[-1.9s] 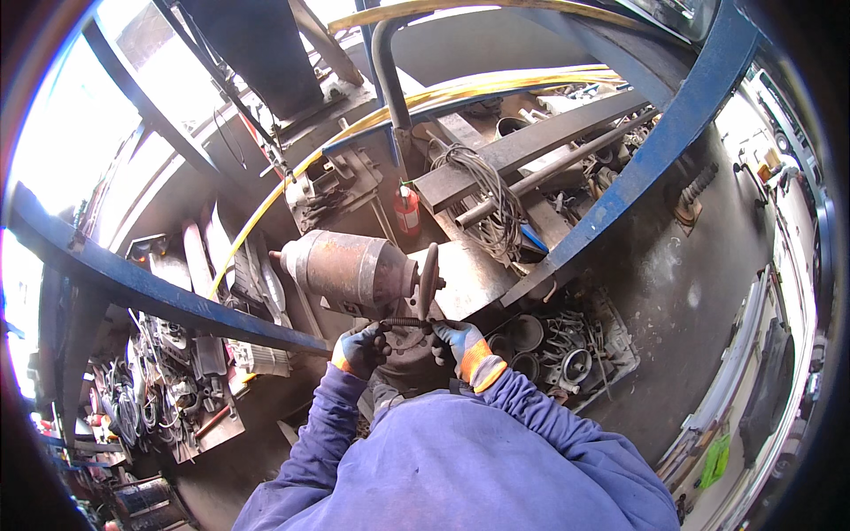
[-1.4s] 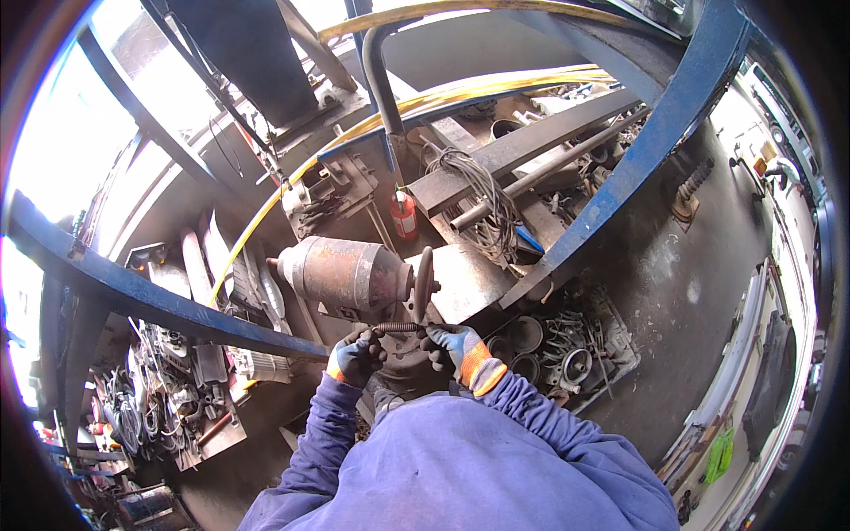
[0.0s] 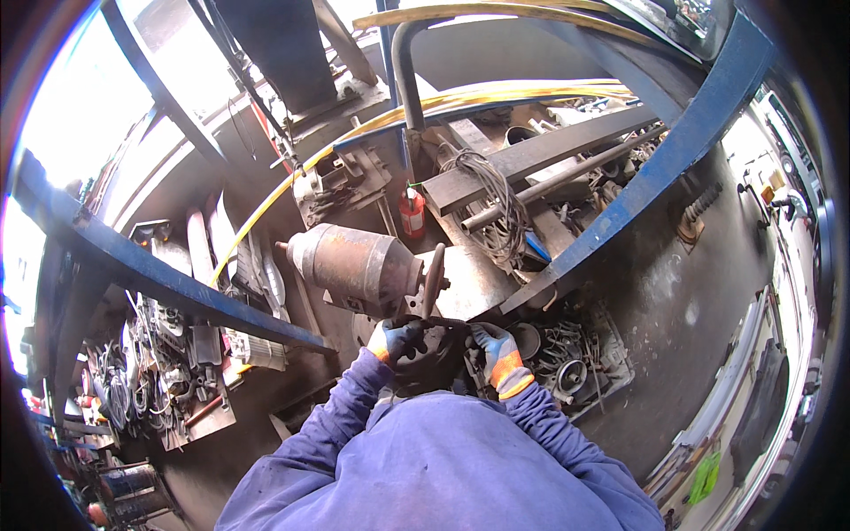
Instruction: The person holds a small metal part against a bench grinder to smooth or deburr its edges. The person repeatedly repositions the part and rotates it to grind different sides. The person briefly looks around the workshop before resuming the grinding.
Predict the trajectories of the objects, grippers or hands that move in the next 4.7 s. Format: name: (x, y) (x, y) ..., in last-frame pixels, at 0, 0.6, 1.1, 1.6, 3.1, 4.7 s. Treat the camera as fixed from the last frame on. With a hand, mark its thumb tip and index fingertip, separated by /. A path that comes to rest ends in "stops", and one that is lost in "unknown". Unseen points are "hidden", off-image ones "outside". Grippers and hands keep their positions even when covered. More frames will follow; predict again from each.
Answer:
small rusty coil spring: (448, 323) (429, 324) (441, 323) (430, 323) stops
left hand: (419, 323)/(427, 326) (405, 325)/(410, 326) (415, 326)/(416, 325) (402, 328)/(405, 326) (408, 325)/(414, 331) (408, 326)/(411, 322)

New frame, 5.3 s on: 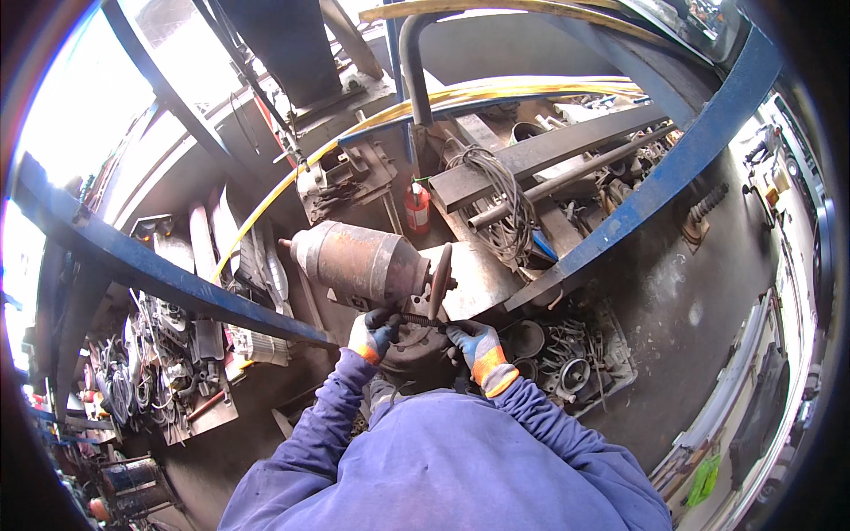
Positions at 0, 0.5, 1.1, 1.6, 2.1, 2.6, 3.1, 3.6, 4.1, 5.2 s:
small rusty coil spring: (420, 320) (413, 321) (431, 331) (431, 339) (437, 331) (448, 325) (451, 320) (448, 320) (430, 319) (451, 318)
left hand: (398, 318)/(402, 321) (390, 318)/(394, 324) (407, 335)/(409, 326) (405, 339)/(409, 329) (415, 331)/(417, 323) (418, 310)/(422, 317) (420, 300)/(423, 310) (417, 305)/(418, 310) (404, 322)/(405, 320) (425, 323)/(420, 325)
right hand: (448, 328)/(445, 329) (441, 327)/(438, 329) (482, 332)/(465, 322) (465, 343)/(463, 335) (466, 336)/(464, 328) (470, 332)/(468, 325) (475, 327)/(472, 321) (469, 325)/(466, 320) (459, 323)/(453, 318) (474, 319)/(471, 321)

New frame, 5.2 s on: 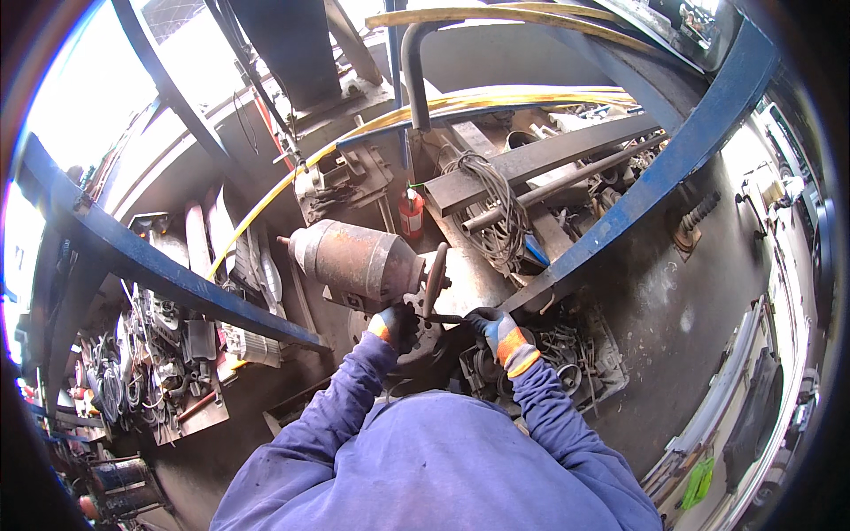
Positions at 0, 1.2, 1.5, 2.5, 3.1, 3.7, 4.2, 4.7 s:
small rusty coil spring: (445, 319) (423, 324) (419, 327) (418, 318) (421, 322) (414, 319) stops
left hand: (419, 324)/(414, 325) (387, 311)/(396, 319) (385, 313)/(396, 314) (392, 318)/(402, 313) (405, 331)/(406, 323) (400, 338)/(396, 330) (387, 309)/(395, 313) (394, 331)/(398, 326)
right hand: (467, 319)/(464, 321) (452, 326)/(452, 321) (448, 326)/(447, 324) (450, 320)/(445, 324) (452, 325)/(447, 323) (454, 327)/(453, 318) (460, 325)/(449, 318) (448, 323)/(443, 318)

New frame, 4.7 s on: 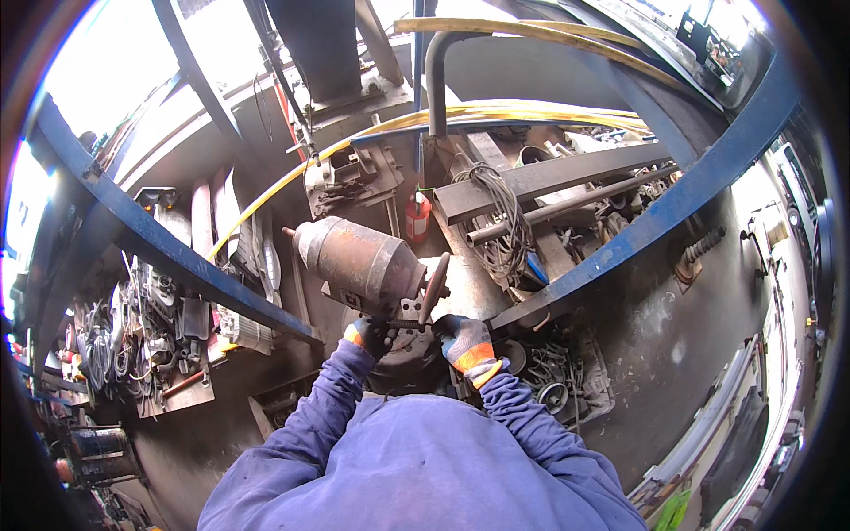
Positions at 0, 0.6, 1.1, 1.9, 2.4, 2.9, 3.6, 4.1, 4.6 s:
small rusty coil spring: (405, 324) (404, 324) (409, 337) (428, 327) (442, 326) (427, 325) (429, 325) (423, 323) (418, 325)
left hand: (389, 333)/(393, 329) (388, 334)/(391, 330) (375, 317)/(386, 322) (397, 316)/(400, 312) (408, 312)/(413, 312) (395, 312)/(399, 311) (394, 316)/(398, 312) (389, 315)/(395, 318) (389, 334)/(391, 329)
right hand: (443, 332)/(439, 325) (443, 334)/(439, 326) (459, 352)/(445, 336) (453, 332)/(446, 331) (465, 328)/(460, 328) (450, 330)/(444, 329) (454, 329)/(451, 328) (451, 322)/(447, 329) (445, 323)/(441, 330)

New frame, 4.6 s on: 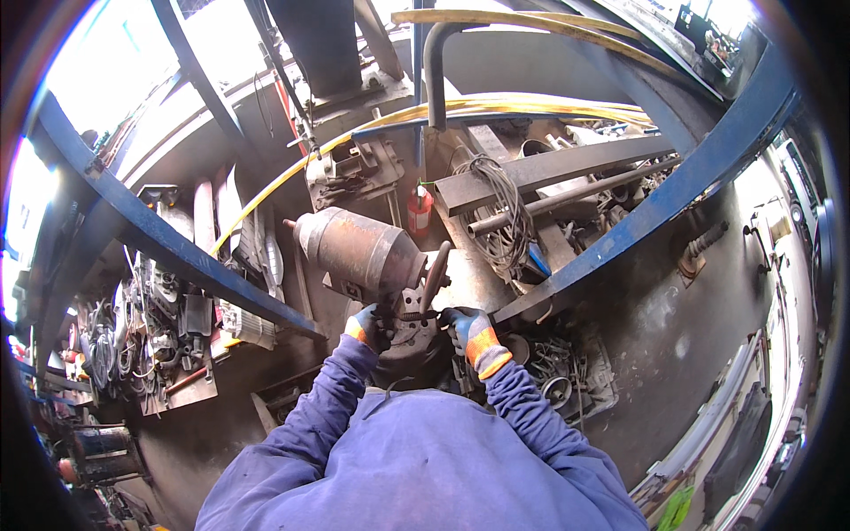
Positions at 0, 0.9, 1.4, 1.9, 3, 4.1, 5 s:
small rusty coil spring: (418, 316) (424, 342) (442, 316) (421, 318) (417, 312) (410, 320) (415, 319)
left hand: (390, 326)/(392, 321) (387, 341)/(395, 344) (414, 312)/(420, 322) (395, 312)/(400, 321) (389, 324)/(402, 317) (379, 318)/(389, 321) (395, 320)/(403, 327)
right hand: (445, 314)/(442, 321) (458, 346)/(454, 339) (465, 325)/(462, 323) (456, 326)/(453, 316) (445, 319)/(442, 314) (436, 324)/(433, 323) (443, 318)/(436, 322)

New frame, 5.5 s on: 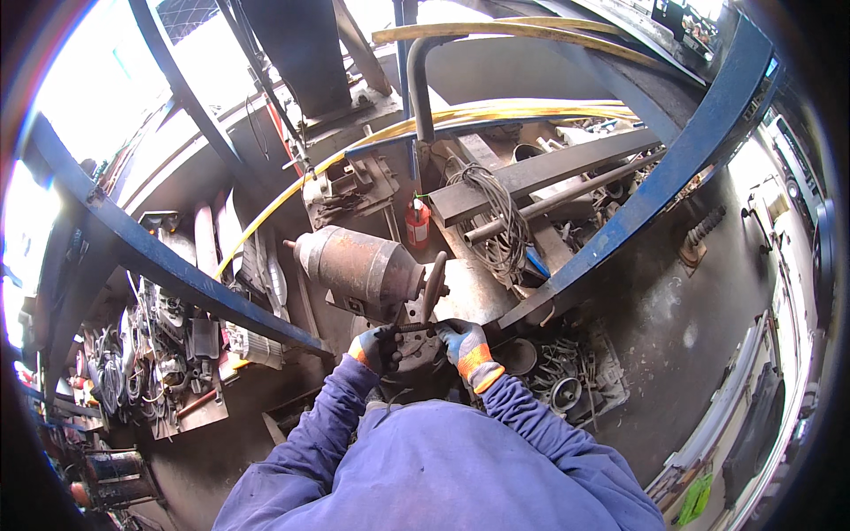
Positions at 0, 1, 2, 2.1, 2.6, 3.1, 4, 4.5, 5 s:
small rusty coil spring: (416, 327) (420, 358) (424, 327) (424, 328) (394, 380) hidden hidden hidden hidden
left hand: (390, 325)/(396, 334) (398, 367)/(403, 356) (402, 330)/(407, 333) (404, 334)/(409, 338) (369, 384)/(377, 384) (409, 412)/(425, 397) (447, 411)/(444, 407) (313, 310)/(305, 316) (335, 207)/(339, 194)
right hand: (438, 328)/(435, 329) (452, 361)/(446, 357) (450, 327)/(446, 326) (452, 329)/(447, 328) (417, 385)/(407, 386) (472, 419)/(467, 418) (588, 518)/(586, 519) (464, 489)/(458, 490) (422, 500)/(413, 503)

